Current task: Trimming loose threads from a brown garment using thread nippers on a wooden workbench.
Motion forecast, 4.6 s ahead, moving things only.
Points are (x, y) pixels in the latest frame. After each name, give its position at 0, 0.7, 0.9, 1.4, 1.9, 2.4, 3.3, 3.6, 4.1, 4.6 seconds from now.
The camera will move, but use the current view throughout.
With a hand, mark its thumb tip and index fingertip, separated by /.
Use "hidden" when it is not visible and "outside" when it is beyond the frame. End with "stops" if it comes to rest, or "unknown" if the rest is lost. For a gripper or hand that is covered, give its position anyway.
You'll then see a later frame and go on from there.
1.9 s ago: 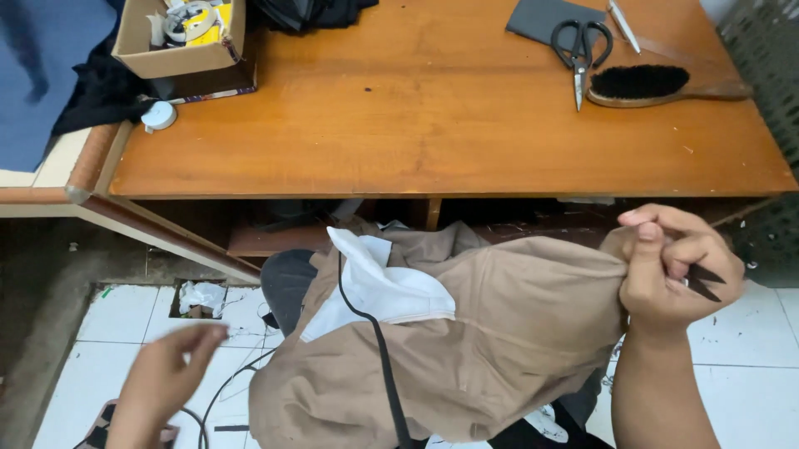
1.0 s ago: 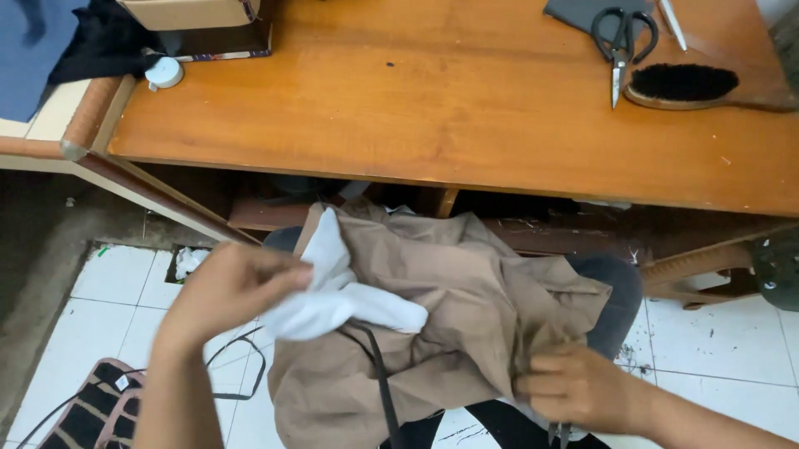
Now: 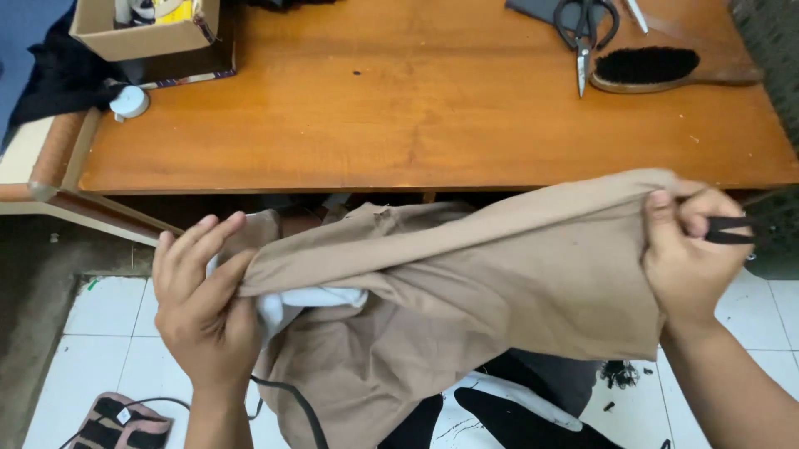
brown garment with white pocket lining: (437, 293) (432, 307) (437, 309) (439, 310) (447, 315) (436, 326) (436, 320) (439, 317) (455, 272) (454, 187)
small black thread nippers: (727, 229) (647, 252) (575, 251) (582, 265) (713, 271) (537, 323) (546, 314) (548, 314) (575, 264) (570, 118)
left hand: (243, 281)/(267, 255) (367, 419)/(369, 388) (380, 419)/(386, 390) (396, 309)/(387, 277) (395, 323)/(395, 283) (438, 331)/(448, 312) (454, 334)/(443, 303) (437, 279)/(441, 271) (465, 210)/(471, 204) (465, 147)/(456, 106)
right hand: (658, 193)/(687, 247) (603, 252)/(650, 268) (547, 259)/(572, 252) (551, 280)/(586, 273) (635, 255)/(698, 282) (475, 316)/(533, 330) (487, 301)/(539, 324) (482, 305)/(535, 323) (508, 220)/(557, 264) (512, 103)/(561, 128)

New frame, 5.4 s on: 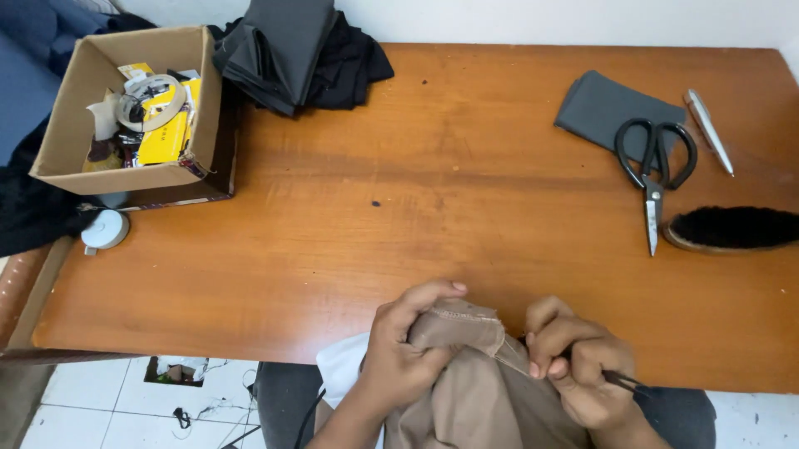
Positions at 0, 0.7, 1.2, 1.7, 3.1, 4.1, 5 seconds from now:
small black thread nippers: (614, 378) (561, 356) (525, 345) (584, 297) (498, 324) (496, 324) (524, 338)
left hand: (456, 338)/(463, 294) (446, 336)/(455, 303) (448, 341)/(459, 303) (469, 363)/(457, 315) (475, 336)/(460, 322) stops
right hand: (552, 364)/(589, 382) (480, 327)/(543, 348) (506, 313)/(515, 336) (568, 324)/(563, 310) (498, 332)/(502, 318) (496, 330)/(498, 321) (501, 339)/(503, 314)

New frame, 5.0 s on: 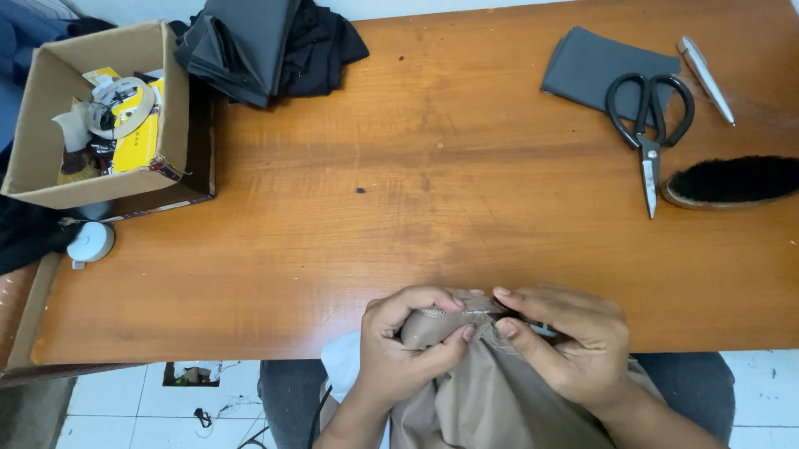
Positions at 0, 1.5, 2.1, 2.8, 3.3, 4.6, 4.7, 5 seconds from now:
small black thread nippers: (527, 321) (512, 322) (510, 310) (497, 309) (509, 307) (520, 321) stops
left hand: (473, 327)/(458, 311) (462, 319)/(455, 295) (460, 315)/(455, 291) (465, 315)/(456, 294) (466, 317)/(456, 295) (477, 328)/(464, 301) stops
right hand: (502, 322)/(504, 296) (496, 330)/(507, 303) (507, 317)/(512, 297) (488, 320)/(496, 311) (500, 314)/(511, 301) (510, 325)/(522, 310) (502, 330)/(517, 309) (498, 320)/(512, 302)

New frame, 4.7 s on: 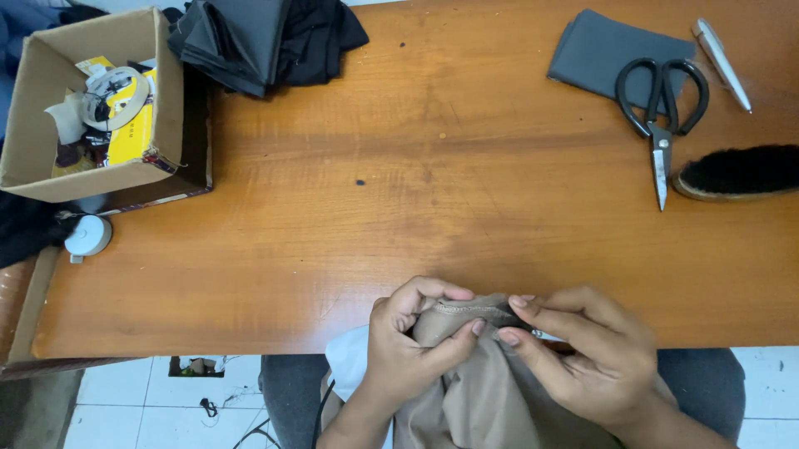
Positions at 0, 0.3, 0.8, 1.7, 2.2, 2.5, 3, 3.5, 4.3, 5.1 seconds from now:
brown garment with white pocket lining: (484, 397) (485, 397) (485, 397) (485, 397) (487, 398) (487, 400) (496, 396) (501, 394) (494, 394) (494, 395)
small black thread nippers: (527, 324) (528, 319) (535, 318) (529, 317) (531, 315) (533, 312) (607, 295) (546, 307) (531, 310) (558, 294)
left hand: (480, 321)/(464, 299) (480, 322)/(464, 302) (478, 323)/(462, 303) (481, 324)/(462, 306) (486, 323)/(466, 306) (484, 322)/(468, 304) (492, 329)/(478, 313) (480, 326)/(476, 305) (487, 328)/(487, 307) (487, 327)/(485, 309)
right hand: (505, 328)/(521, 306) (501, 318)/(516, 299) (507, 315)/(520, 297) (502, 313)/(516, 293) (503, 311)/(517, 287) (504, 304)/(522, 283) (585, 275)/(614, 261) (523, 311)/(534, 289) (507, 318)/(519, 292) (534, 294)/(538, 274)

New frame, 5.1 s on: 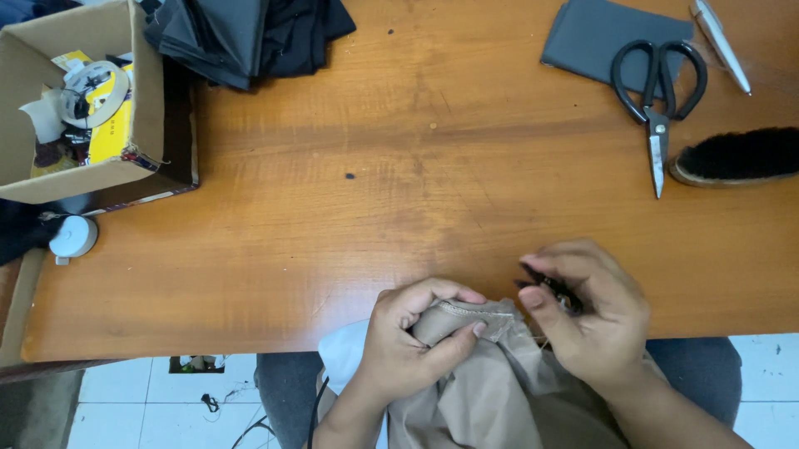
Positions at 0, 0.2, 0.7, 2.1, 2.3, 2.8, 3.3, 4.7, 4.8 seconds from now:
small black thread nippers: (552, 288) (572, 274) (525, 306) (499, 302) (499, 302) (500, 302) (501, 300) (559, 262) (559, 266)
left hand: (480, 323)/(477, 304) (478, 321)/(473, 303) (478, 322)/(470, 298) (476, 317)/(469, 296) (474, 318)/(469, 295) (474, 316)/(466, 295) (475, 316)/(467, 294) (476, 319)/(468, 295) (470, 316)/(464, 290)
right hand: (527, 288)/(531, 268) (553, 271)/(553, 253) (503, 310)/(503, 294) (497, 313)/(498, 294) (498, 309)/(499, 295) (500, 310)/(501, 292) (497, 310)/(503, 292) (536, 262)/(528, 276) (546, 270)/(532, 274)

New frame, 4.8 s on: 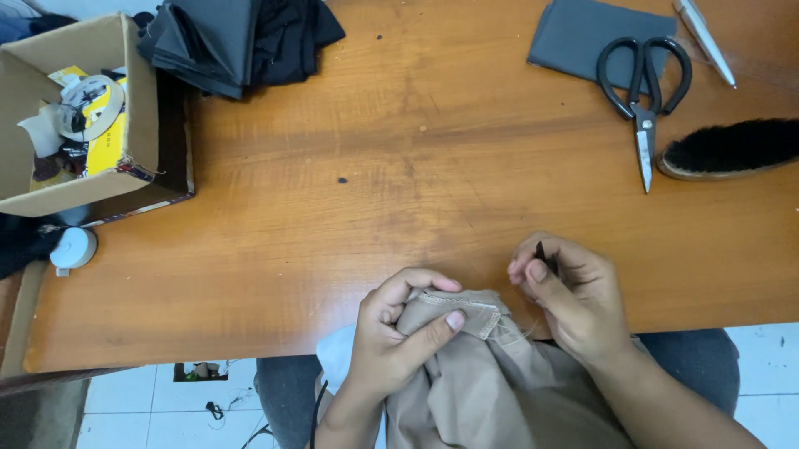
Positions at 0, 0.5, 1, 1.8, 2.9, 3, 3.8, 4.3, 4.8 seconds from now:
brown garment with white pocket lining: (481, 387) (476, 383) (484, 385) (484, 386) (513, 390) (510, 386) (493, 381) (495, 381) (489, 366)
small black thread nippers: (546, 263) (537, 315) (546, 289) (560, 274) (558, 275) (558, 280) (562, 276) (559, 284) (539, 292)
left hand: (460, 315)/(453, 290) (443, 301)/(446, 284) (480, 337)/(465, 287) (467, 309)/(465, 308) (511, 313)/(513, 287) (516, 305)/(509, 274) (480, 285)/(500, 285) (508, 294)/(509, 290) (481, 276)/(485, 284)
right hand: (533, 268)/(520, 272) (494, 303)/(492, 300) (516, 283)/(513, 292) (534, 267)/(533, 272) (529, 272)/(523, 286) (528, 276)/(523, 289) (523, 272)/(521, 285) (528, 284)/(517, 289) (527, 300)/(538, 282)

